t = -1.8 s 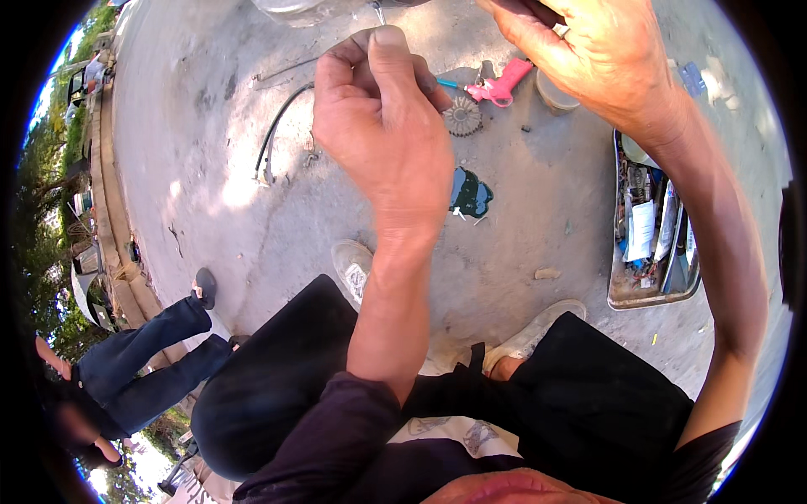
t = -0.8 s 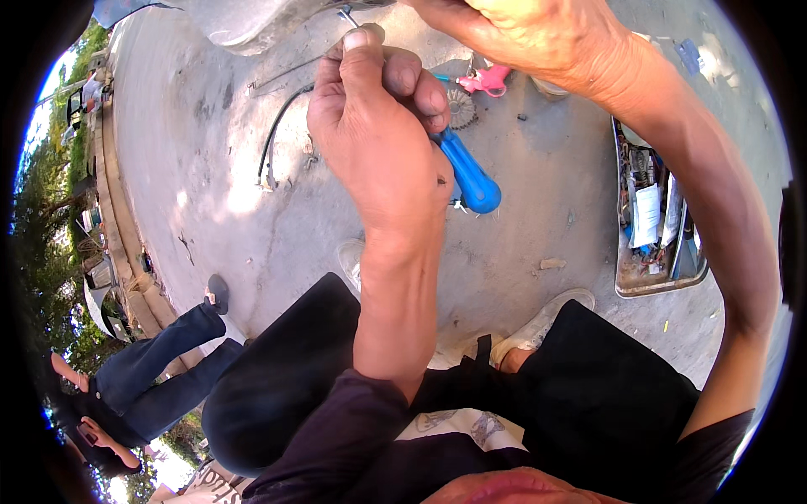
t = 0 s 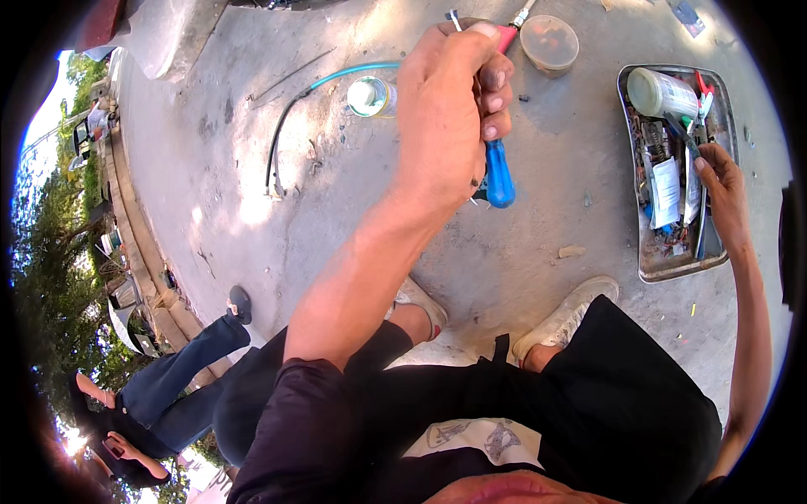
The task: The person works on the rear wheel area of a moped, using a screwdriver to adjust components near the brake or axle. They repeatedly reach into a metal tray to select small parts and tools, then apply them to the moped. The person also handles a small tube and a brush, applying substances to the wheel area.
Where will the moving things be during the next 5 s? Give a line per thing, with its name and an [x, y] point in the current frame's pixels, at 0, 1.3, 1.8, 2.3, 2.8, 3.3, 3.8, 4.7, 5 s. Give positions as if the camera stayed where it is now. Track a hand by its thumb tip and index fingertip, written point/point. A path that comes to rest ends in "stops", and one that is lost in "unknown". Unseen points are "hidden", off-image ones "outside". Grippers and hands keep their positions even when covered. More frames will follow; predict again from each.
blue-handled tire plug tool: [492, 145] [336, 159] [511, 183] [588, 224] [558, 218] [571, 222] [567, 230] [572, 237] [577, 239]
moped rear wheel with black tire: [288, 4] [288, 4] [288, 4] outside outside outside outside stops
small green glue tube: [682, 134] [701, 143] [693, 156] stops
left hand: [489, 44]/[488, 41] [293, 94]/[313, 96] [229, 75]/[271, 40] [212, 2]/outside [311, 14]/outside [184, 13]/[178, 1] [289, 18]/[267, 5] [286, 9]/[263, 3] [278, 11]/[256, 2]
right hand: [697, 158]/[694, 146] [674, 181]/[674, 156] [471, 230]/[469, 230] [546, 241]/[549, 248] [522, 244]/[523, 244] [534, 247]/[534, 251] [529, 255]/[531, 260] [530, 262]/[536, 263] [535, 265]/[540, 265]

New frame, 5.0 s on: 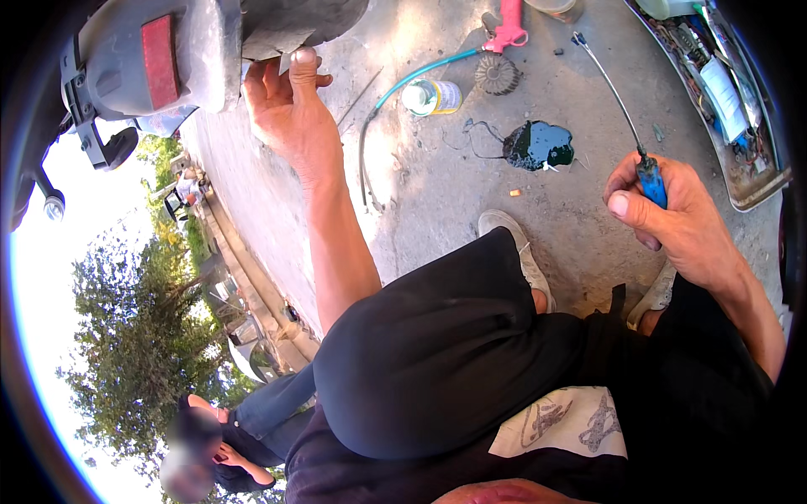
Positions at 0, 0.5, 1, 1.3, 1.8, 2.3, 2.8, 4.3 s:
blue-handled tire plug tool: [646, 164] [643, 166] [648, 166] [646, 169] [649, 174] stops
left hand: [307, 47]/[288, 47] [315, 41]/[293, 41] [305, 46]/[285, 41] [309, 43]/[286, 38] [333, 41]/[303, 35] [342, 41]/[304, 33] [312, 19]/[287, 23] [335, 24]/[301, 26]
right hand: [610, 200]/[619, 204] [607, 204]/[617, 206] [610, 204]/[622, 207] [609, 208]/[619, 210] [611, 211]/[620, 215] [615, 215]/[624, 219] [620, 213]/[626, 216] [620, 205]/[626, 212]

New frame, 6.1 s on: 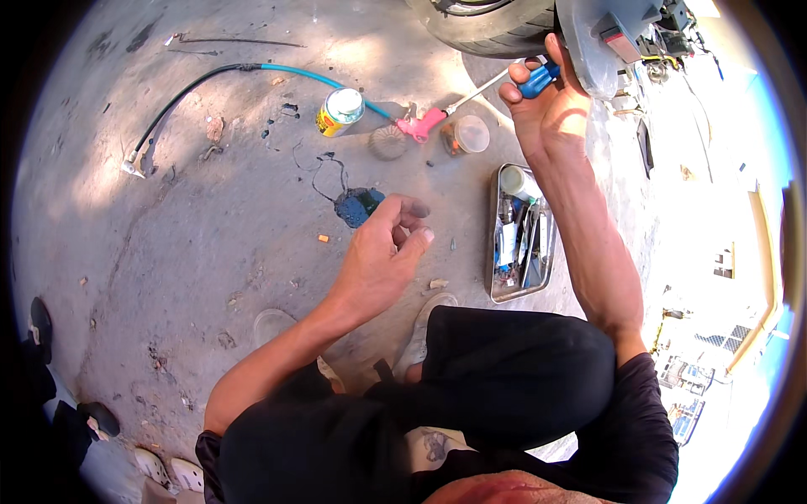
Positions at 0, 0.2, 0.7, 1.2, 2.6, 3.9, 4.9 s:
blue-handled tire plug tool: [547, 73] [542, 81] [551, 72] [526, 68] [518, 97] [531, 134] [506, 139]
moped rear wheel with black tire: [485, 25] [485, 25] [485, 25] [485, 25] hidden [433, 15] [449, 18]
left hand: [426, 234]/[420, 214] [430, 232]/[423, 214] [432, 227]/[426, 208] [438, 237]/[430, 217] [441, 53]/[423, 10] [437, 44]/[412, 14] [448, 42]/[429, 17]
right hand: [552, 44]/[547, 54] [532, 51]/[541, 57] [533, 47]/[534, 60] [490, 62]/[507, 68] [503, 84]/[497, 78] [524, 136]/[504, 143] [502, 147]/[477, 153]

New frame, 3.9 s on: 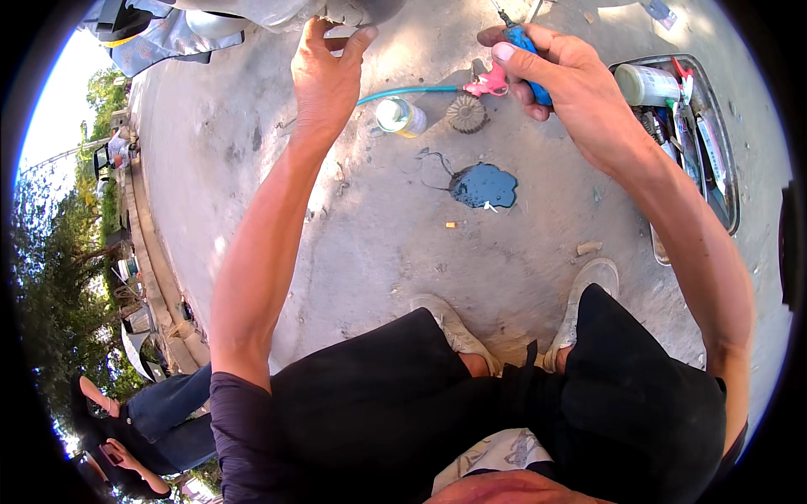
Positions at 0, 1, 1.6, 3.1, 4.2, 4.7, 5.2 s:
blue-handled tire plug tool: [514, 33] [492, 65] [567, 104] [618, 309] [603, 322] stops
moped rear wheel with black tire: [359, 10] [356, 8] [362, 6] outside outside outside [353, 0]
left hand: [378, 31]/[347, 27] [364, 33]/[344, 25] [356, 23]/[340, 20] [321, 12]/[311, 11] [320, 6]/[305, 12] [352, 27]/[334, 23] [319, 5]/[306, 8]
right hand: [496, 48]/[498, 69] [479, 83]/[478, 102] [559, 125]/[547, 131] [612, 324]/[618, 302] [599, 328]/[606, 314] stops

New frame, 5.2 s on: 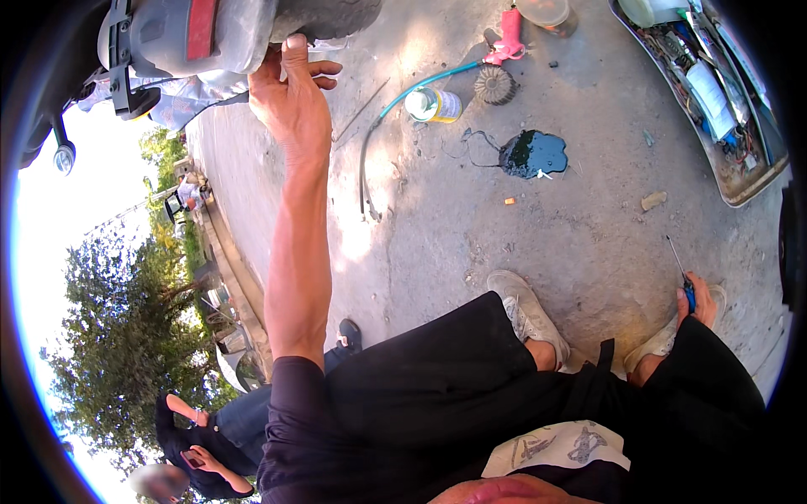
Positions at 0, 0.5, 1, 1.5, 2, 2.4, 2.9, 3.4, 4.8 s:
left hand: [295, 35]/[293, 38] [343, 39]/[329, 38] [309, 35]/[308, 38] [338, 41]/[321, 40] [318, 35]/[303, 38] [348, 34]/[326, 33] [344, 37]/[324, 38] [355, 32]/[337, 33] [341, 39]/[331, 41]

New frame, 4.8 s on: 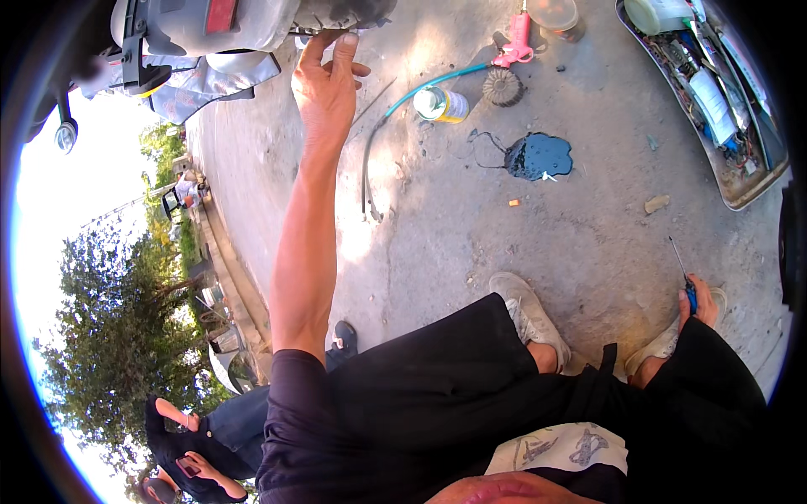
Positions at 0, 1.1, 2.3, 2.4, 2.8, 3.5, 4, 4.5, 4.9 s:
left hand: [355, 33]/[343, 35] [365, 35]/[351, 29] [368, 27]/[343, 27] [361, 27]/[336, 29] [359, 18]/[328, 22] [342, 16]/[323, 27] [373, 30]/[343, 28] [349, 23]/[329, 31] [366, 26]/[337, 26]

